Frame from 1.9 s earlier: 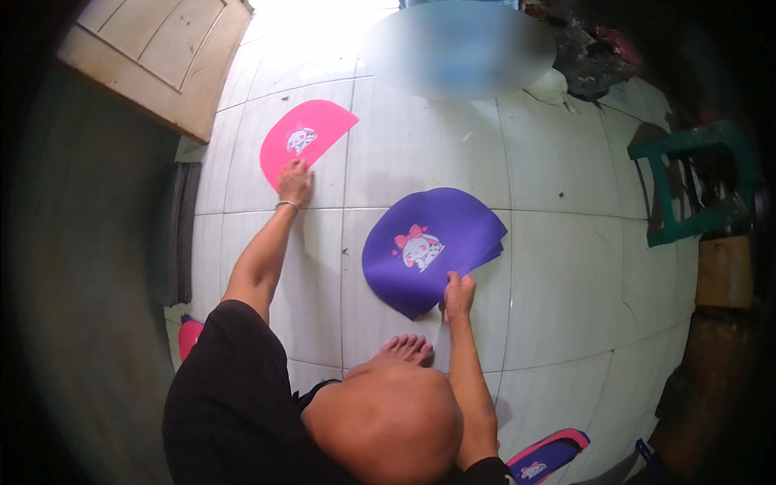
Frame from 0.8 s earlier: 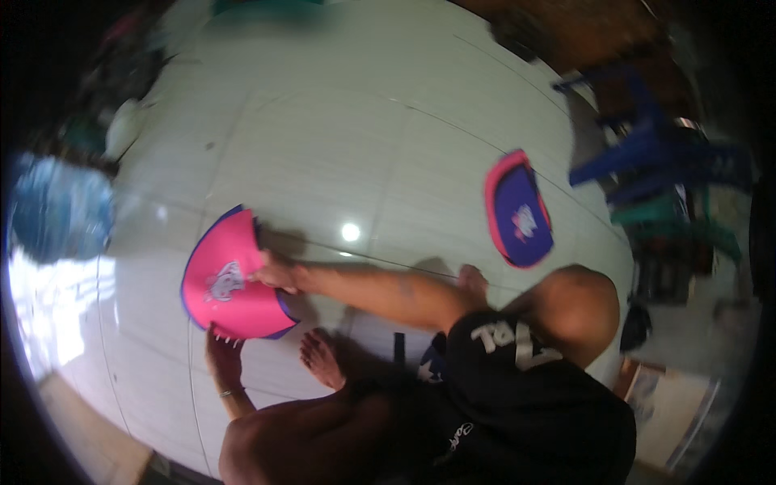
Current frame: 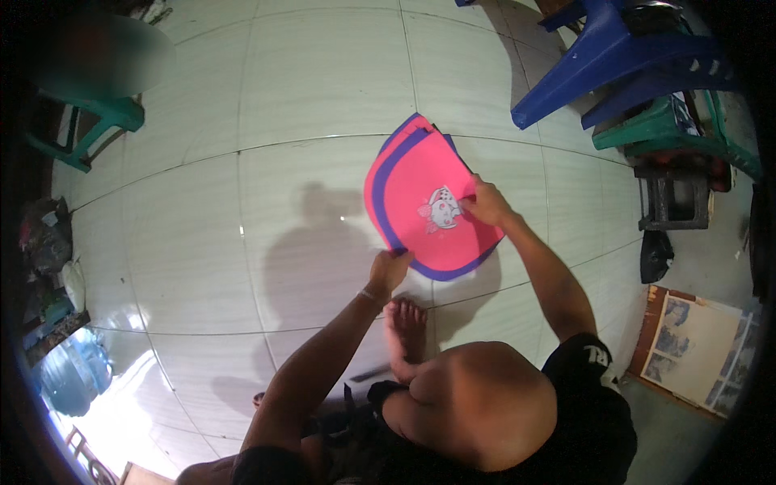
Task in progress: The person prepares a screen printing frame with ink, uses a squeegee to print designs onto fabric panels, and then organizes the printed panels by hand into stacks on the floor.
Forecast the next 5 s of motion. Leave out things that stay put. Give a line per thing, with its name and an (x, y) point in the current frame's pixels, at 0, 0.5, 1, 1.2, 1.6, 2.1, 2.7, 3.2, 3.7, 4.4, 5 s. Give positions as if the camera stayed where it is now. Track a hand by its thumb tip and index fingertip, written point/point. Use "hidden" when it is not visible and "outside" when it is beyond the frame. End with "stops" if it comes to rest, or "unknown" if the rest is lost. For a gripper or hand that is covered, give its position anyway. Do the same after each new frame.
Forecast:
pink fabric panel with bunny print: (439, 206) (434, 207) (451, 223) (415, 234) (401, 237) (403, 179) (401, 168) (394, 182) (399, 244) (384, 264) (345, 180)
stack of purple printed fabric panels: (430, 206) (428, 206) (445, 217) (413, 228) (399, 237) (403, 177) (401, 158) (394, 174) (399, 241) (384, 262) (377, 152)
left hand: (415, 250)/(411, 254) (435, 258)/(408, 263) (426, 230)/(436, 189) (419, 198)/(438, 169) (370, 209)/(372, 188) (360, 162)/(355, 152) (350, 153)/(344, 139) (335, 166)/(328, 151) (323, 225)/(322, 205) (358, 249)/(358, 216) (336, 168)/(321, 142)
right hand: (463, 202)/(469, 178) (454, 202)/(467, 186) (453, 209)/(449, 192) (436, 219)/(434, 203) (440, 209)/(437, 190) (454, 168)/(443, 159) (453, 174)/(446, 148) (463, 175)/(456, 155) (445, 216)/(440, 200) (410, 236)/(403, 214) (434, 173)/(431, 155)

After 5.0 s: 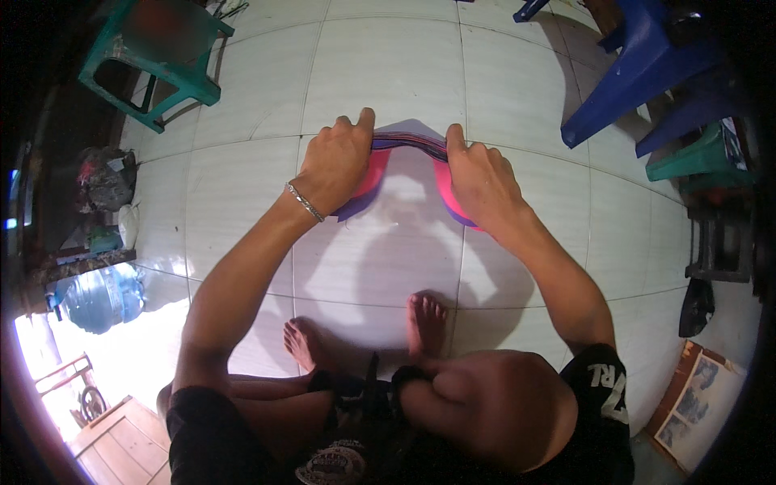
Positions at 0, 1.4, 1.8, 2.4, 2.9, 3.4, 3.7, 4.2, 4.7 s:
pink fabric panel with bunny print: (378, 167) (408, 163) (405, 194) (393, 175) (386, 184) (418, 191) (416, 202) (409, 245) (452, 204)
stack of purple printed fabric panels: (409, 145) (412, 168) (406, 200) (403, 175) (412, 186) (426, 195) (422, 205) (412, 245) (452, 204)
left hand: (372, 156)/(362, 133) (361, 118)/(361, 97) (353, 225)/(345, 244) (416, 197)/(412, 192) (414, 219)/(408, 200) (427, 227)/(392, 172) (421, 233)/(384, 181) (430, 249)/(390, 191) (409, 221)/(358, 168)
right hand: (460, 170)/(460, 153) (465, 172)/(468, 161) (433, 228)/(429, 223) (411, 240)/(422, 214) (412, 231)/(416, 198) (428, 234)/(426, 191) (435, 124)/(472, 22) (363, 219)/(378, 135) (488, 179)/(483, 167)

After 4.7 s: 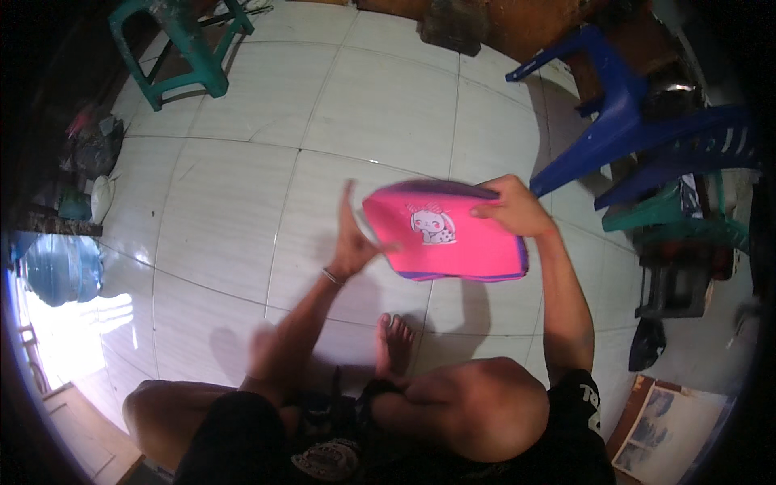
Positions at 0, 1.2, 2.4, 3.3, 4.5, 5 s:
pink fabric panel with bunny print: (443, 230) (401, 203) (376, 258) stops
stack of purple printed fabric panels: (443, 230) (401, 195) (376, 258) stops
left hand: (398, 243)/(358, 188) (365, 200)/(359, 182) (347, 240)/(347, 238) (357, 240)/(354, 234) stops
right hand: (475, 213)/(471, 203) (435, 224)/(447, 212) (419, 252)/(424, 234) (396, 233)/(397, 230) (385, 246)/(390, 246) (397, 233)/(398, 233)

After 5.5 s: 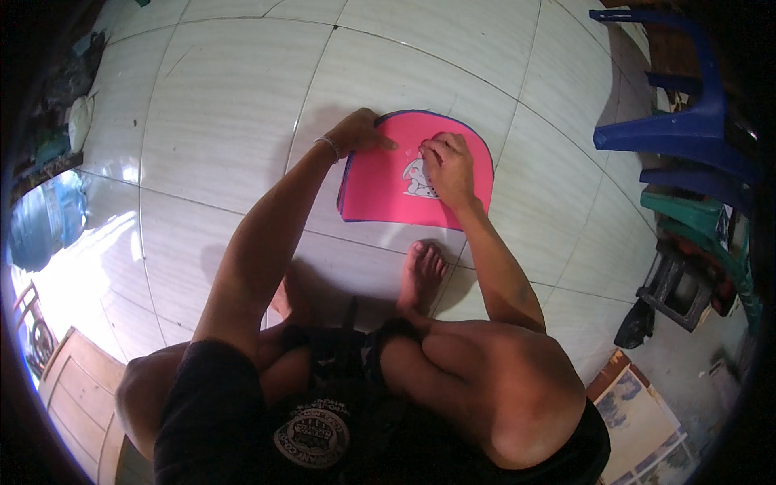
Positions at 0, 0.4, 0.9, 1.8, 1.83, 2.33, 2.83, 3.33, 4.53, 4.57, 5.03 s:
right hand: (426, 148)/(426, 145) (431, 146)/(435, 144) (425, 147)/(427, 144) (425, 148)/(428, 143) (425, 147)/(429, 143) (437, 151)/(439, 149) (434, 155)/(438, 150) (434, 153)/(437, 152) (553, 208)/(576, 192) (544, 194)/(566, 176) (507, 195)/(527, 176)

